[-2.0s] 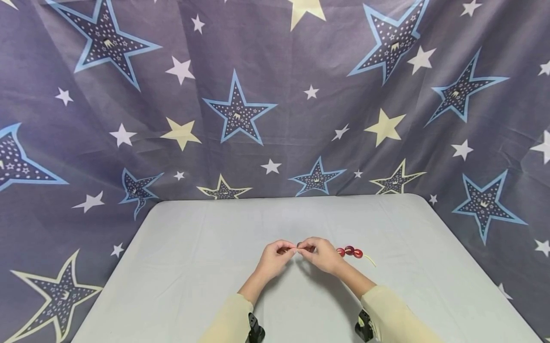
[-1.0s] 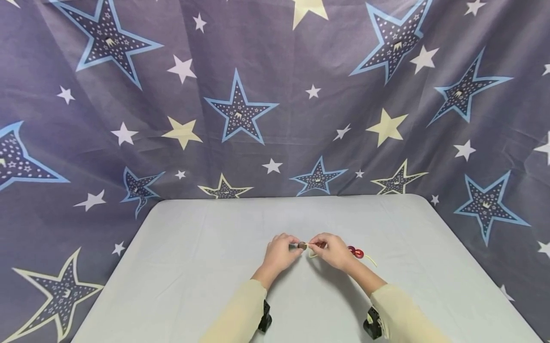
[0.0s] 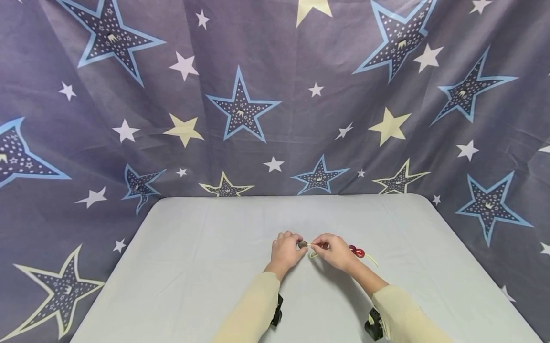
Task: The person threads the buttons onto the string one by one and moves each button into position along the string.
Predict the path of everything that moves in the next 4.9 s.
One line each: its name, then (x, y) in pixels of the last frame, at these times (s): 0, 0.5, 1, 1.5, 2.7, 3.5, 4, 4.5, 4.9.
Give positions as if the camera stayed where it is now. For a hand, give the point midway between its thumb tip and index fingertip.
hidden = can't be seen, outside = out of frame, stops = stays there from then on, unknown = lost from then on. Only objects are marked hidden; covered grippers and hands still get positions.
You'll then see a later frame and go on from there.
pale yellow string: (312, 254) (313, 254) (313, 254) (312, 254) (302, 245) (302, 243) hidden hidden hidden
right hand: (306, 246) (307, 246) (306, 245) (303, 244) (296, 245) stops

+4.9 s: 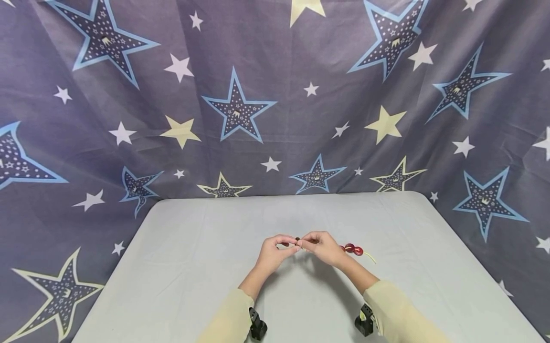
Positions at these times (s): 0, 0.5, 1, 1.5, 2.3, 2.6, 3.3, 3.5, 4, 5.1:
brown round button: (297, 240) (299, 242) (297, 241) (295, 241) (297, 244) (298, 244) (303, 246) (304, 246) (308, 249) (315, 250)
right hand: (293, 242) (295, 242) (293, 245) (290, 240) (292, 244) (293, 245) (298, 247) (299, 247) (302, 249) (310, 251)

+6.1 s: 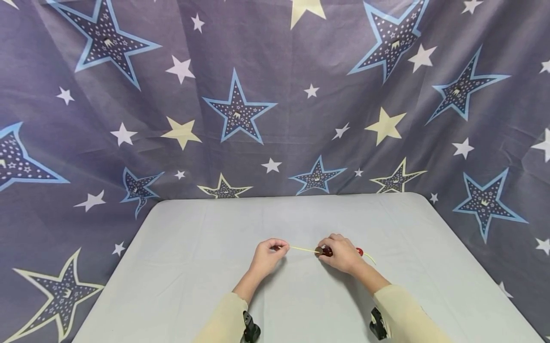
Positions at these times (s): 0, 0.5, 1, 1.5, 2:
right hand: (313, 251) (316, 251) (333, 244) (354, 252) (360, 256)

